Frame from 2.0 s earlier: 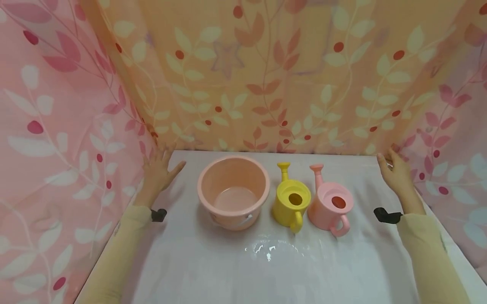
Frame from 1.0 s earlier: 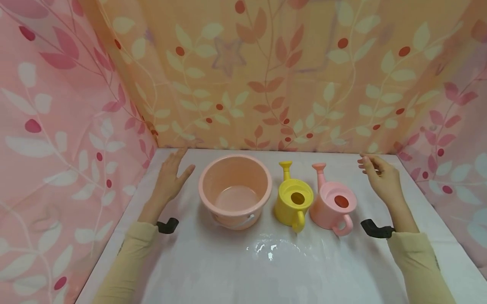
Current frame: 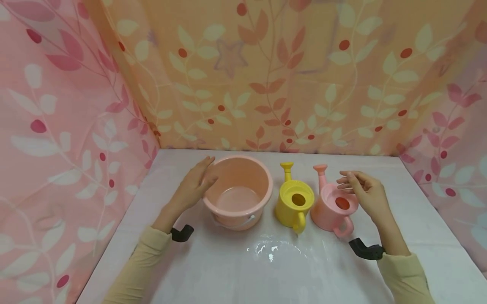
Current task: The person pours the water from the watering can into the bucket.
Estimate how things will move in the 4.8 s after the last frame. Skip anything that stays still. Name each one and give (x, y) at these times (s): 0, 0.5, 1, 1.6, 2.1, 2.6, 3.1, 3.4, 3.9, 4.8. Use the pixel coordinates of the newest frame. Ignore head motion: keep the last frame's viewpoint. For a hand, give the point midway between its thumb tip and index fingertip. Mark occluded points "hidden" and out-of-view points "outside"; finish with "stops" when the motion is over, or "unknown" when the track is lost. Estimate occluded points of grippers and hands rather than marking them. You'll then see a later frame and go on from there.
right hand: (344, 175) (328, 192) (318, 201) (309, 217) (300, 222) (297, 220) (299, 221) (301, 220) (307, 221) (317, 215)

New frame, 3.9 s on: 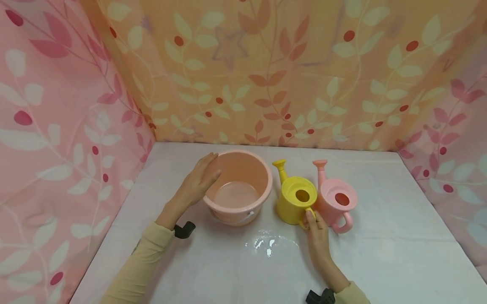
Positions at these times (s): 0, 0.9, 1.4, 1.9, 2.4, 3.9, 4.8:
yellow watering can: (297, 200) (300, 196) (304, 193) (307, 193) stops
right hand: (306, 217) (317, 212) (322, 209) (330, 205) (332, 202) (332, 193) (333, 191)

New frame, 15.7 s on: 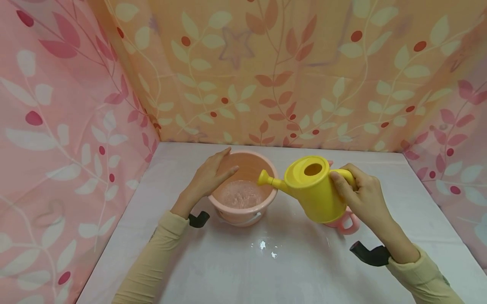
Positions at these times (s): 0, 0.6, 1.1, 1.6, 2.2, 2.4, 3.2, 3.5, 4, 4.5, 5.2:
yellow watering can: (315, 188) (314, 189) (314, 188) (315, 189) (312, 186) (311, 184) (306, 179) stops
right hand: (334, 179) (334, 178) (334, 178) (334, 178) (332, 175) (330, 173) (323, 168) (321, 167) stops

